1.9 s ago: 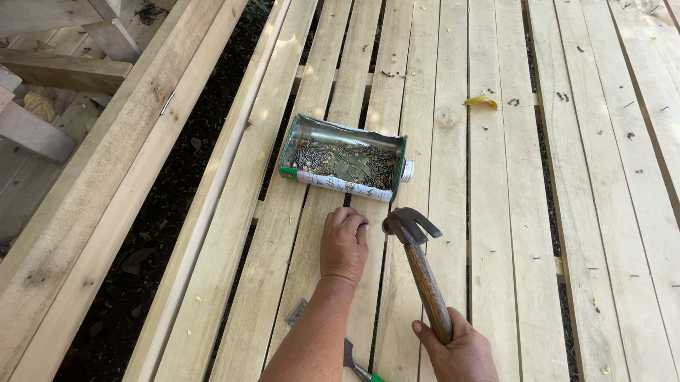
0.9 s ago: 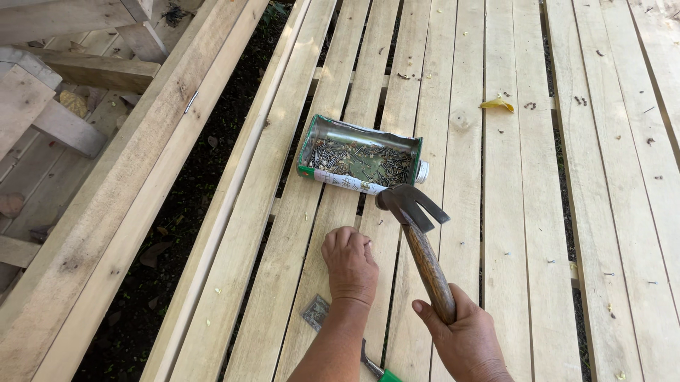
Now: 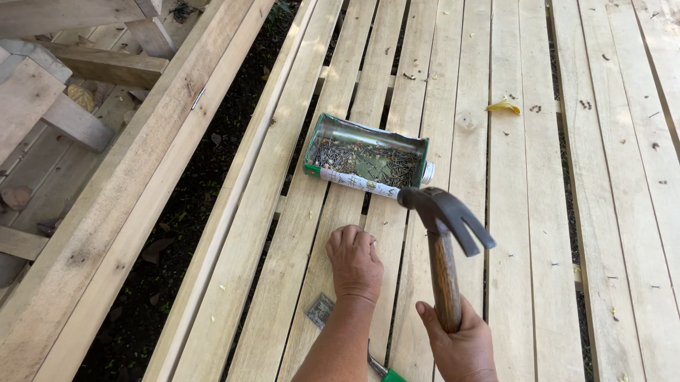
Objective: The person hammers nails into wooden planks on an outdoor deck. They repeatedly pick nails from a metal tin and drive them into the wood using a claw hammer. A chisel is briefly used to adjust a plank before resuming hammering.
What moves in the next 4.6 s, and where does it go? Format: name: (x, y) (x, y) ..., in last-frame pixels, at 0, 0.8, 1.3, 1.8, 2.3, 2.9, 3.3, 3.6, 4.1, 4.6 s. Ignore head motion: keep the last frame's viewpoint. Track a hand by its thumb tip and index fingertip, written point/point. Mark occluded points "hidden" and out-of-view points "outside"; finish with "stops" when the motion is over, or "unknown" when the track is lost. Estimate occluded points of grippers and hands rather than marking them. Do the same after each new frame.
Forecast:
claw hammer with wooden handle: (443, 255) (426, 260) (417, 266) (414, 265) (415, 263) (427, 256) (431, 255) (430, 256) (380, 237) (391, 226)
small metal nail: hidden hidden hidden hidden (380, 155) (331, 207) (342, 211) (345, 212) (344, 213) hidden
left hand: (375, 244)/(373, 242) (373, 244)/(372, 238) (392, 180)/(385, 168) (390, 177)/(394, 177) (378, 156)/(382, 154) (332, 206)/(331, 203) (340, 210)/(341, 209) (344, 212)/(343, 211) (345, 216)/(345, 217) (335, 231)/(335, 226)
right hand: (417, 302)/(431, 309) (418, 312)/(432, 324) (414, 317)/(426, 330) (413, 316)/(423, 331) (414, 315)/(425, 329) (422, 306)/(437, 320) (425, 306)/(440, 320) (418, 307)/(434, 317) (384, 289)/(403, 305) (381, 277)/(398, 285)

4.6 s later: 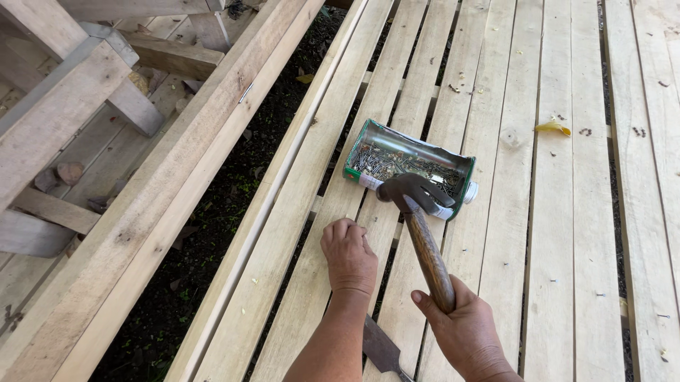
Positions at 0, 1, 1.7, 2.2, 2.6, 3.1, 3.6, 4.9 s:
claw hammer with wooden handle: (424, 239) (417, 243) (419, 262) (417, 271) (417, 271) (417, 269) (423, 258) (410, 230)
small metal nail: hidden hidden hidden hidden hidden (423, 163) (353, 186) (332, 202)
left hand: (364, 238)/(364, 233) (366, 239)/(368, 235) (382, 173)/(381, 171) (419, 203)/(422, 178) (417, 212)/(411, 206) (420, 167)/(421, 169) (354, 186)/(355, 188) (334, 202)/(335, 202)
right hand: (411, 290)/(426, 299) (412, 293)/(428, 307) (422, 313)/(433, 326) (417, 316)/(430, 331) (415, 315)/(429, 331) (418, 314)/(432, 331) (426, 307)/(437, 317) (414, 276)/(436, 284)

